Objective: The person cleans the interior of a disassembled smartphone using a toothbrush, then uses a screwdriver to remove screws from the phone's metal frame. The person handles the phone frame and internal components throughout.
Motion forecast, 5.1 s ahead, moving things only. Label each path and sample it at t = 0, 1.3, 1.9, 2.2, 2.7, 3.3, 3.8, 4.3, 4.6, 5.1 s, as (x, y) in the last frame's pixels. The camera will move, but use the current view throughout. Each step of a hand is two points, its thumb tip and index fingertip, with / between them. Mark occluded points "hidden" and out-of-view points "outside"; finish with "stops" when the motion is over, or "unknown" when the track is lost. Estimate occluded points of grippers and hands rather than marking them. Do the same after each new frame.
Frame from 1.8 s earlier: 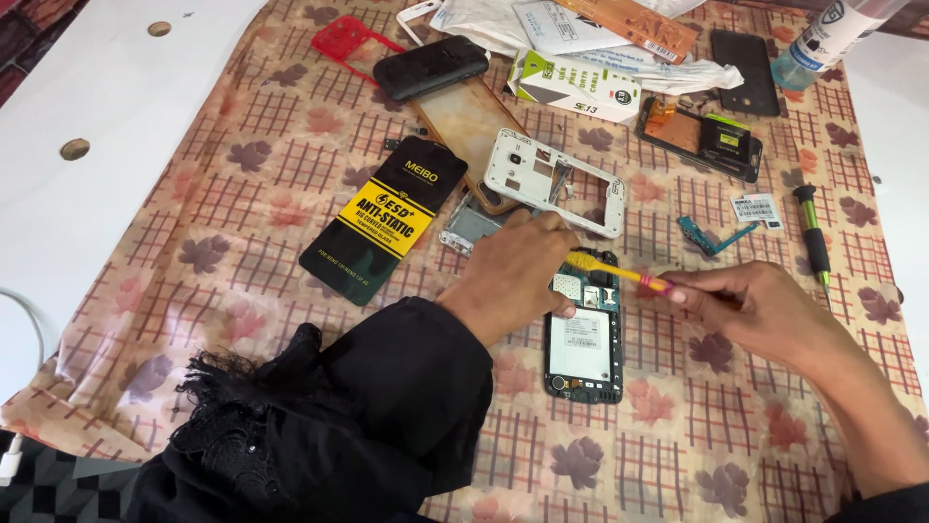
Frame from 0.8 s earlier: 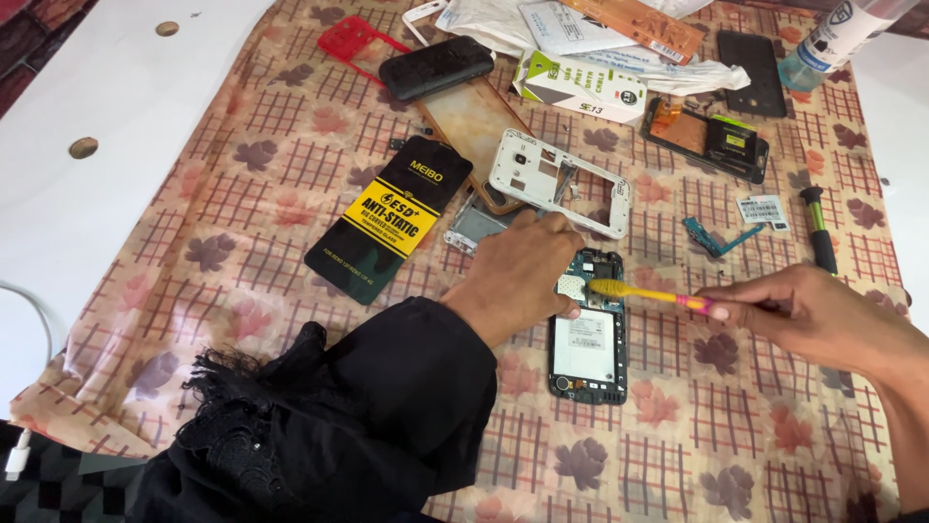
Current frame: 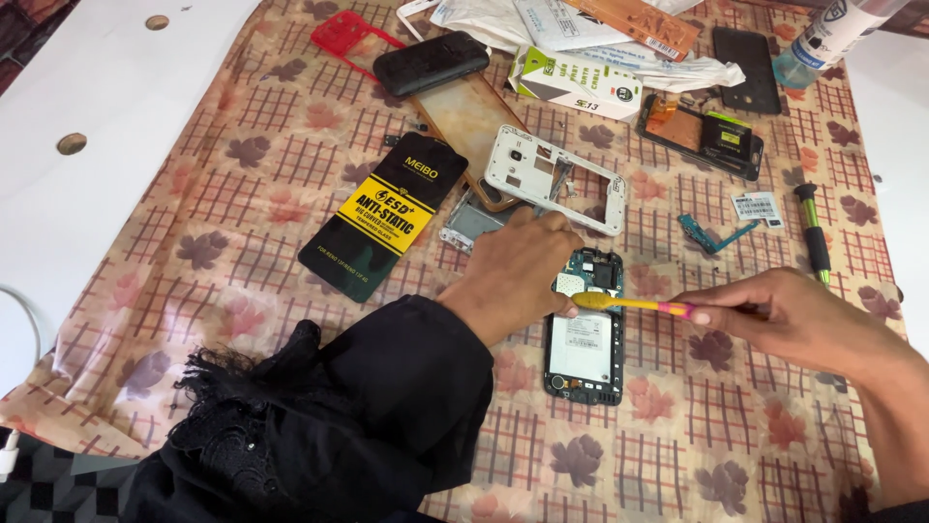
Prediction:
yellow and pink toothbrush: (672, 308) (674, 307) (674, 296) (668, 309) (688, 286) (634, 289) (680, 334) (688, 310) (757, 257) (715, 223)
right hand: (702, 330)/(694, 326) (704, 321)/(704, 317) (694, 313)/(693, 307) (701, 331)/(692, 322) (703, 301)/(702, 293) (653, 300)/(639, 288) (695, 354)/(677, 343) (715, 326)/(706, 320) (778, 276)/(757, 262) (700, 258)/(736, 261)

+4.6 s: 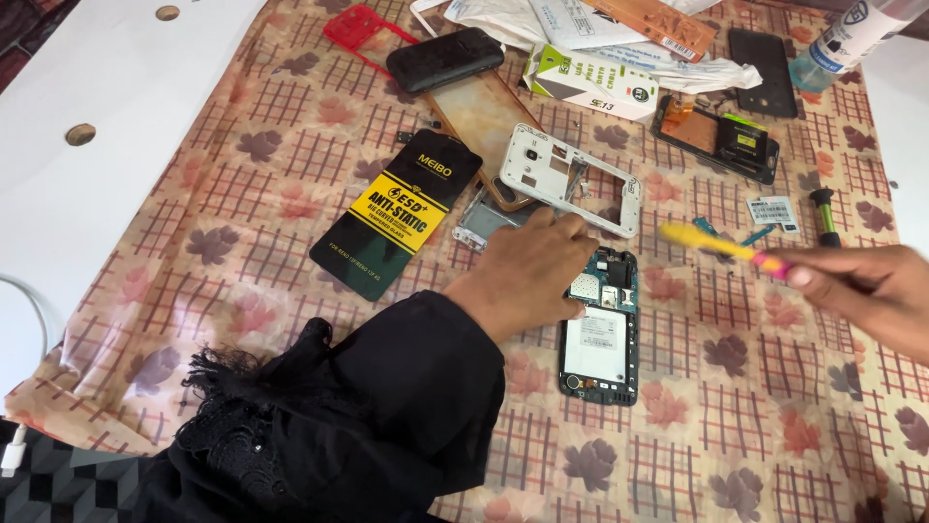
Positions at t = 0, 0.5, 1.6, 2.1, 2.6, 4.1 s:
yellow and pink toothbrush: (765, 261) (723, 226) (615, 409) (608, 406) (626, 431) (617, 435)
teal L-shaped circuit board: (733, 238) (711, 236) (618, 382) (600, 387) (598, 389) (617, 383)
left hand: (571, 311)/(583, 252) (568, 313)/(579, 252) (574, 320)/(587, 248) (573, 318)/(586, 250) (571, 386)/(610, 257) (571, 399)/(620, 280)
right hand: (786, 281)/(764, 266) (707, 261)/(743, 265) (641, 425)/(622, 392) (626, 411)/(611, 391) (658, 429)/(609, 399) (651, 430)/(606, 405)

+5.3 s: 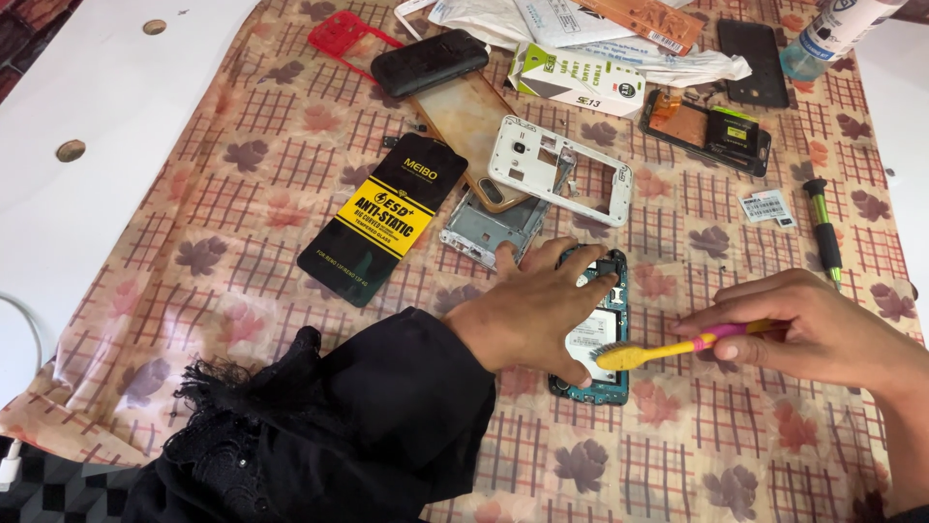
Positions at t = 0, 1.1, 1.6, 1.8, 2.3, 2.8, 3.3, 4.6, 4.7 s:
yellow and pink toothbrush: (703, 341) (707, 346) (704, 328) (704, 329) (700, 331) (701, 330) (723, 295) (718, 362) (712, 367)
left hand: (574, 392)/(605, 282) (574, 392)/(603, 278) (579, 391)/(603, 279) (576, 393)/(600, 279) (578, 391)/(600, 279) (576, 392)/(601, 280) (572, 387)/(596, 290) (571, 397)/(607, 299) (574, 400)/(616, 299)
right hand: (707, 359)/(673, 328) (720, 363)/(685, 332) (706, 345)/(682, 313) (706, 345)/(680, 311) (705, 346)/(679, 315) (709, 346)/(682, 318) (724, 316)/(706, 284) (731, 365)/(704, 358) (734, 362)/(711, 358)

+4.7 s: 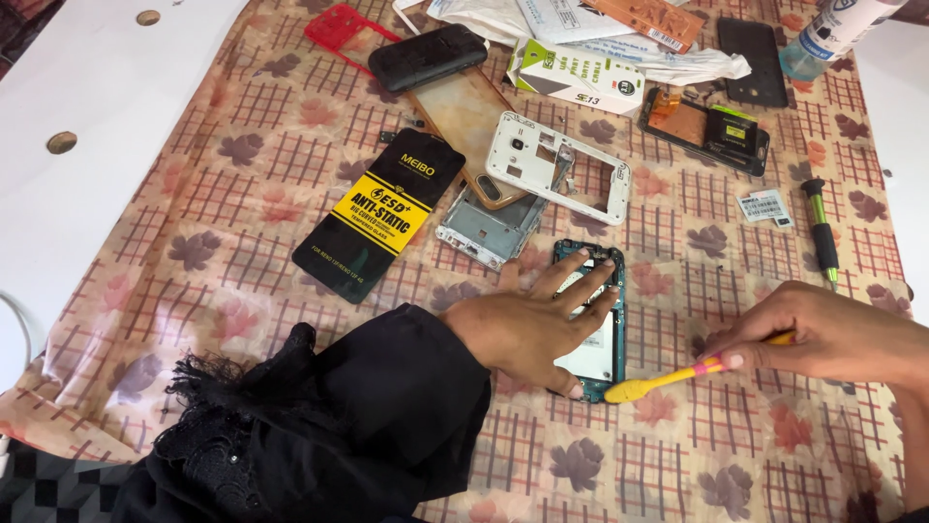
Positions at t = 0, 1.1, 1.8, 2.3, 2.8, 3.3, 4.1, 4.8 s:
yellow and pink toothbrush: (707, 366) (721, 322) (749, 214) (744, 215) (732, 222) (733, 224) (739, 216) (746, 212)
left hand: (570, 398)/(612, 297) (567, 397)/(606, 288) (601, 389)/(626, 310) (610, 376)/(617, 290) (603, 377)/(618, 313) (611, 364)/(618, 303) (500, 211)/(525, 159) (513, 203)/(531, 169)
right hand: (730, 361)/(707, 357) (739, 327)/(723, 327) (780, 219)/(788, 216) (786, 233)/(789, 220) (766, 247)/(770, 230) (759, 255)/(771, 226) (766, 240)/(778, 221) (784, 230)/(778, 209)

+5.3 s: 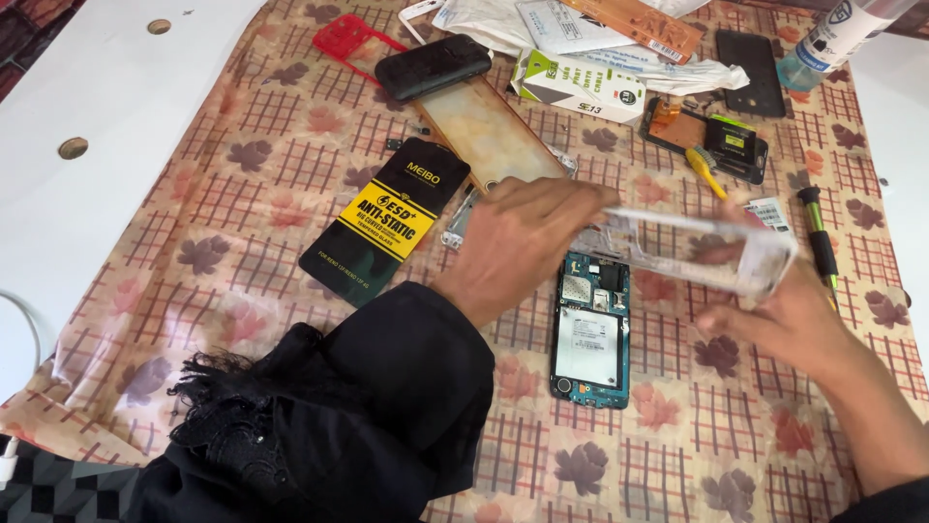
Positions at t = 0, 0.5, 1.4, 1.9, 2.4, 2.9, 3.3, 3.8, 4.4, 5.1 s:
opened smartphone body: (591, 328) (591, 328) (591, 328) (593, 332) (588, 334) (581, 344) (592, 340) (612, 338) (634, 380) (654, 305)
white phone midframe: (682, 247) (634, 284) (593, 319) (594, 329) (590, 330) (583, 339) (596, 334) (616, 330) (637, 374) (659, 298)
left hand: (595, 214)/(604, 202) (584, 253)/(602, 226) (586, 252)/(590, 216) (585, 270)/(605, 205) (587, 287)/(604, 221) (597, 286)/(586, 244) (627, 274)/(621, 242) (636, 272)/(629, 274) (665, 312)/(656, 305) (657, 299)/(623, 300)
right hand: (691, 316)/(708, 212) (649, 319)/(641, 293) (619, 411)/(596, 380) (626, 431)/(610, 399) (614, 434)/(609, 407) (617, 442)/(596, 414) (618, 443)/(603, 418) (710, 285)/(708, 266) (689, 314)/(667, 321) (706, 280)/(699, 253)

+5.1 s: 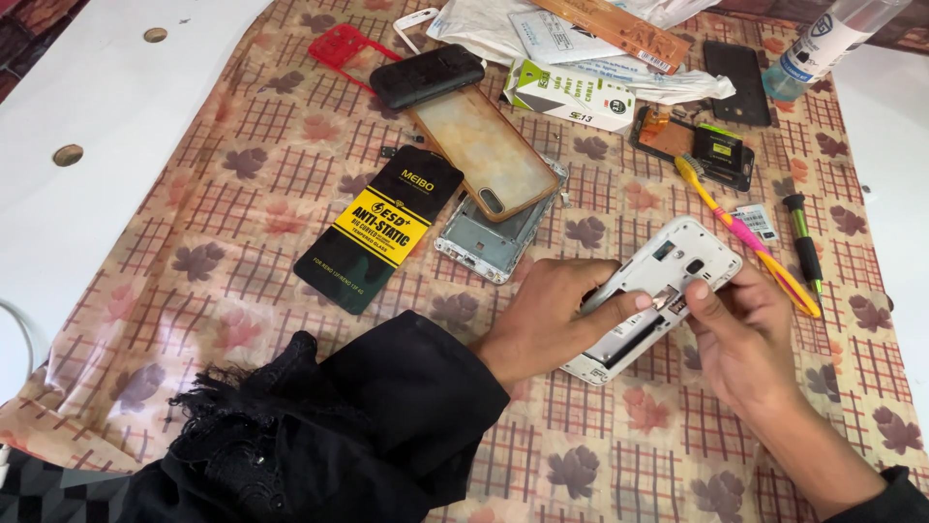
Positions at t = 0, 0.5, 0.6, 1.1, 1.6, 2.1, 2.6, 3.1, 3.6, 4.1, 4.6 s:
opened smartphone body: (646, 309) (642, 324) (638, 336) (633, 369) (629, 322) (624, 260) (689, 217) (685, 223) (666, 209) (698, 238) (616, 298)
white phone midframe: (650, 302) (646, 318) (642, 331) (638, 365) (633, 316) (626, 253) (693, 207) (690, 213) (669, 200) (702, 230) (617, 291)
left hand: (648, 304)/(615, 305) (639, 316)/(627, 314) (644, 331)/(645, 313) (646, 367)/(639, 349) (638, 315)/(625, 311) (614, 243)/(618, 248) (638, 273)/(620, 290) (630, 268)/(605, 280) (637, 284)/(622, 276) (631, 297)/(608, 285) (616, 248)/(586, 224)
right hand: (696, 285)/(689, 258) (697, 303)/(692, 284) (716, 296)/(698, 293) (709, 303)/(697, 307) (708, 282)/(694, 289) (656, 324)/(643, 300) (677, 305)/(673, 286) (659, 306)/(654, 284) (671, 292)/(669, 283) (689, 301)/(697, 257) (643, 337)/(631, 302)

